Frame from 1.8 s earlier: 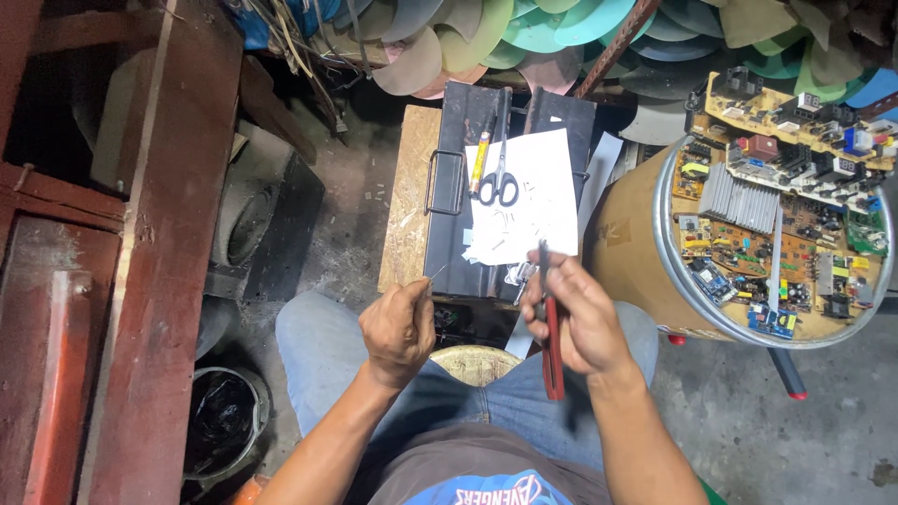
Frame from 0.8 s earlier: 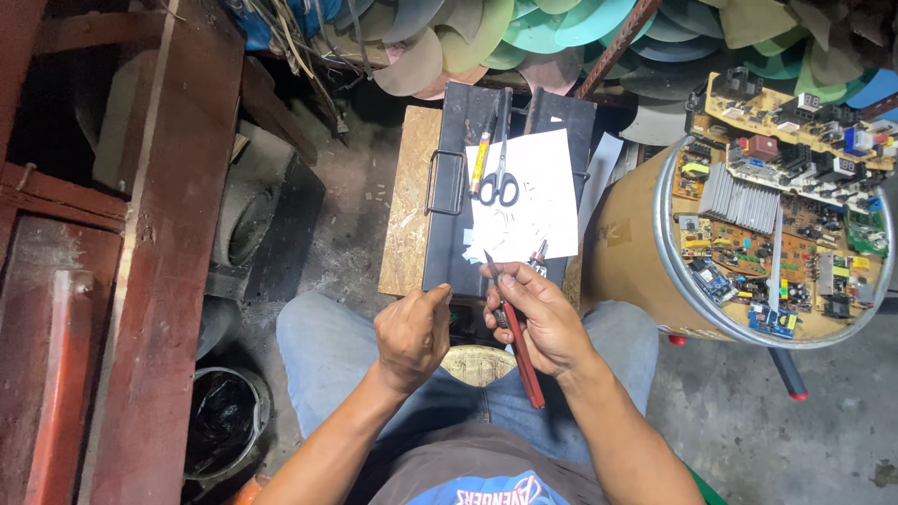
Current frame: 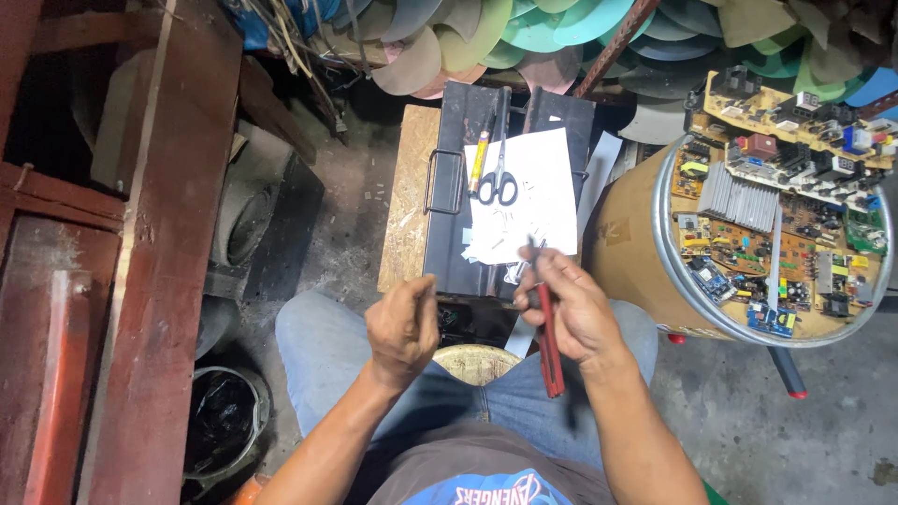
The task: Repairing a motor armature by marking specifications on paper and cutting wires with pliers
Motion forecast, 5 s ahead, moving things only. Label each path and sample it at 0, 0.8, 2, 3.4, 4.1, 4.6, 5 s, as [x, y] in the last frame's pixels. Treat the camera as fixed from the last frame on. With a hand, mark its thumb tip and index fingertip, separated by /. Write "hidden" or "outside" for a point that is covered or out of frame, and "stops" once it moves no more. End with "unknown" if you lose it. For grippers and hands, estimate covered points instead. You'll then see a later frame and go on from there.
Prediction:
red-handled utility knife: [546, 323] [509, 334] [464, 248] [471, 238] stops
thin copper wire: [441, 272] [465, 279] hidden [477, 297] [462, 274] [489, 281] [599, 248]
left hand: [428, 287]/[436, 280] [452, 281]/[455, 283] [432, 284]/[441, 277] [463, 301]/[474, 303] [444, 274]/[450, 272] [487, 288]/[488, 286] [500, 277]/[512, 253]
right hand: [546, 256]/[528, 250] [494, 287]/[479, 262] [455, 209]/[466, 204] [501, 277]/[494, 279] [500, 287]/[495, 256] [498, 278]/[493, 275] [597, 260]/[599, 261]

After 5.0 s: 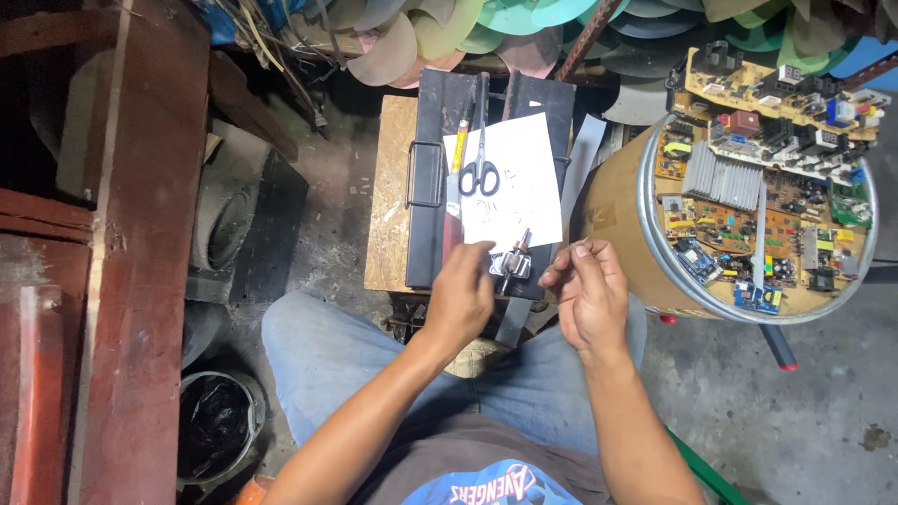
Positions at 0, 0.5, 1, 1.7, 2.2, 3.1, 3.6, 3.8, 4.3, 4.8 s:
motor armature: [516, 264] [530, 257] [515, 263] [467, 282] [465, 288] [470, 296] [464, 307] stops
thin copper wire: [582, 236] [582, 237] [539, 258] [495, 277] [493, 281] [487, 288] stops
left hand: [484, 270]/[496, 245] [531, 270]/[507, 249] [515, 271]/[509, 252] [487, 290]/[484, 259] [486, 296]/[485, 263] [477, 281]/[483, 276] [472, 273]/[474, 284] stops
right hand: [581, 248]/[583, 250] [570, 250]/[570, 252] [541, 266]/[539, 263] [499, 281]/[497, 279] [499, 283]/[498, 289] [497, 303]/[499, 308] [498, 299]/[495, 296] [498, 301]/[493, 295] [496, 299]/[486, 295] [498, 300]/[486, 296]

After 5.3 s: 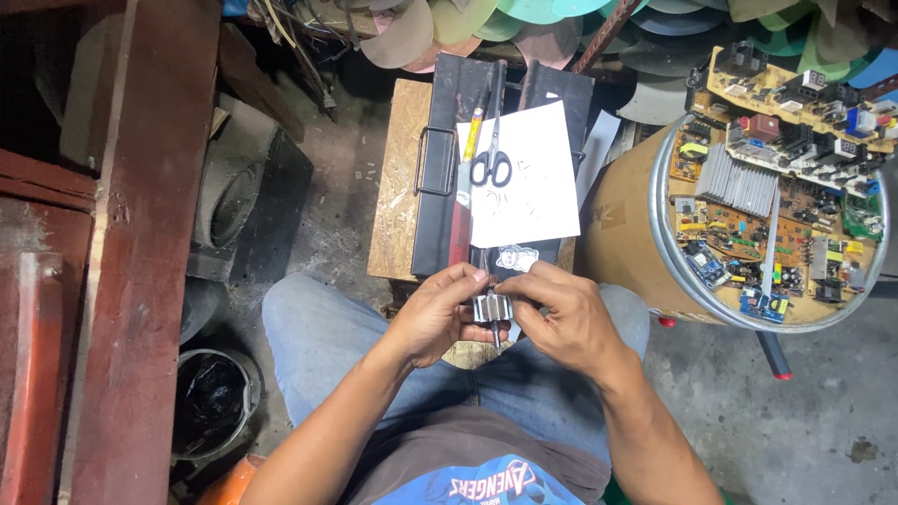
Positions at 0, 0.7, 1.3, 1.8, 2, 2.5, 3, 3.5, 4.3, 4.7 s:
right hand: [518, 299]/[498, 298] [520, 295]/[502, 294] [519, 296]/[503, 292] [510, 287]/[505, 285] [507, 282]/[503, 280] [502, 279]/[496, 277] [499, 277]/[493, 275] [495, 276]/[494, 275] [512, 285]/[492, 279] [510, 285]/[492, 284]

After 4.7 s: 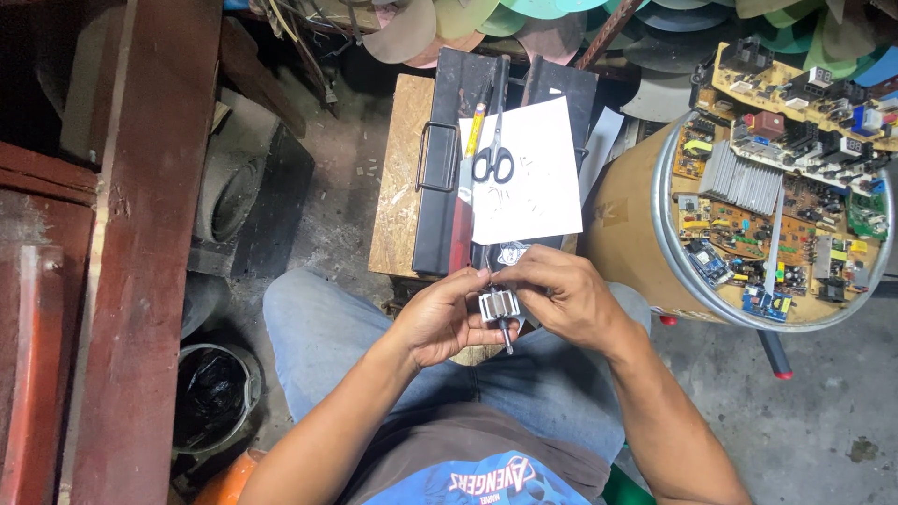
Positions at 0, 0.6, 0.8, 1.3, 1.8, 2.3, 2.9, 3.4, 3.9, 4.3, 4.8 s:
motor armature: [498, 304] [495, 302] [495, 304] [495, 307] [496, 306] [486, 294] [483, 290] [485, 297] stops
thin copper wire: hidden [495, 274] [496, 272] [485, 265] [474, 259] [463, 252] [465, 255] [477, 265] [489, 274] [493, 273] [498, 275]
right hand: [515, 283]/[496, 282] [504, 283]/[502, 281] [504, 277]/[503, 279] [502, 279]/[499, 277] [498, 275]/[493, 273] [501, 282]/[494, 283] [510, 286]/[489, 281] [525, 288]/[492, 290] stops

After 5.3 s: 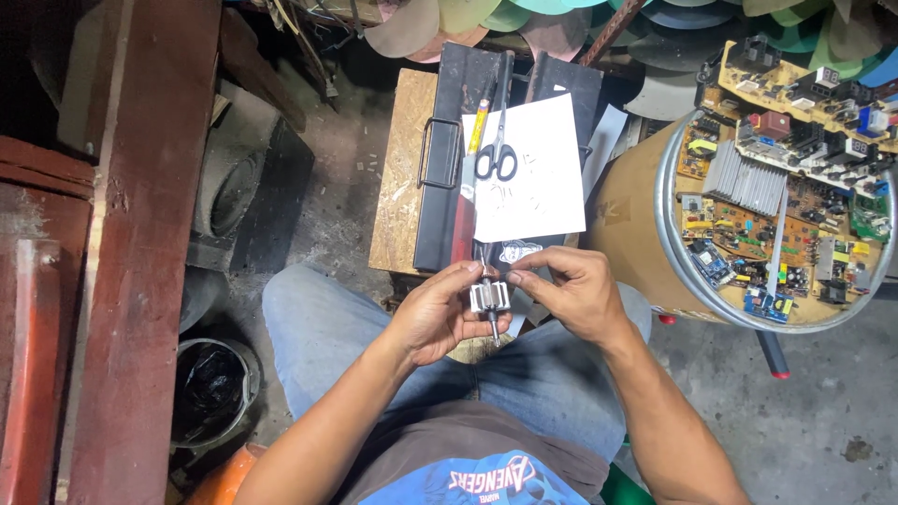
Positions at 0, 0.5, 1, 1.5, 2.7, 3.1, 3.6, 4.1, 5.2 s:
thin copper wire: [502, 274] [500, 269] [500, 267] [495, 268] [449, 240] [493, 271] [489, 268] hidden [487, 270]
left hand: [475, 264]/[490, 272] [477, 265]/[490, 274] [480, 268]/[489, 278] [485, 271]/[487, 282] [468, 258]/[468, 259] [475, 262]/[479, 274] [478, 269]/[481, 277] [480, 267]/[481, 276] [469, 265]/[468, 270]
right hand: [516, 278]/[513, 270] [514, 272]/[511, 266] [509, 266]/[508, 262] [502, 262]/[499, 260] [505, 286]/[495, 276] [508, 278]/[498, 266] [498, 270]/[496, 266] [490, 269]/[489, 271] [499, 275]/[488, 276]

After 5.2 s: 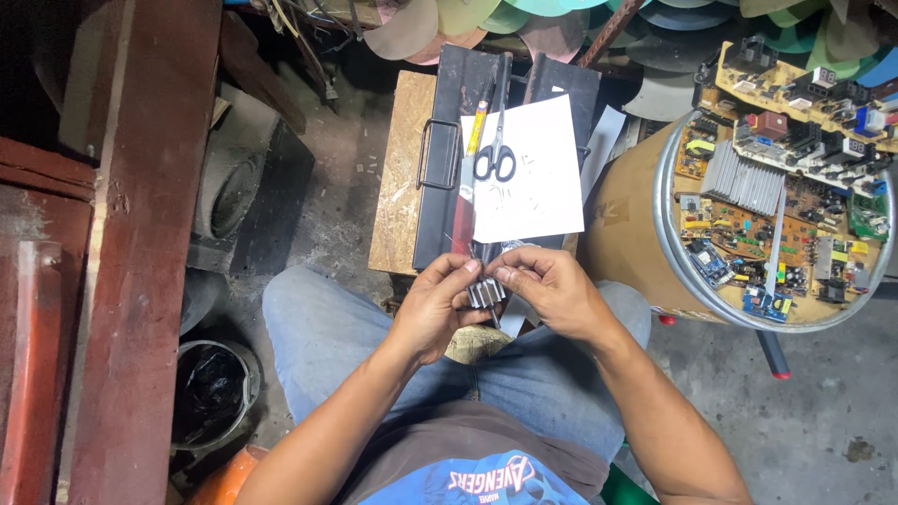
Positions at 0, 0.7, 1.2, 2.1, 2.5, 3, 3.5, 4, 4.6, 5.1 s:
motor armature: [485, 292] [484, 293] [485, 292] [489, 310] [487, 300] [488, 299] [488, 299] [488, 300] [477, 288] [469, 271]
thin copper wire: [487, 271] [480, 264] [479, 262] [485, 258] [490, 257] [493, 255] [493, 255] [493, 250] hidden hidden
left hand: [469, 266]/[469, 271] [473, 261]/[476, 271] [469, 262]/[481, 269] [493, 282]/[496, 284] [477, 273]/[487, 275] [476, 273]/[493, 274] [474, 274]/[492, 275] [475, 274]/[495, 274] [464, 261]/[486, 260] [450, 244]/[474, 243]
right hand: [499, 275]/[488, 277] [517, 281]/[490, 280] [516, 279]/[494, 280] [496, 263]/[484, 253] [495, 246]/[491, 243] [503, 241]/[500, 242] [500, 241]/[497, 243] [501, 234]/[498, 237] [578, 157]/[577, 154] [492, 264]/[484, 236]

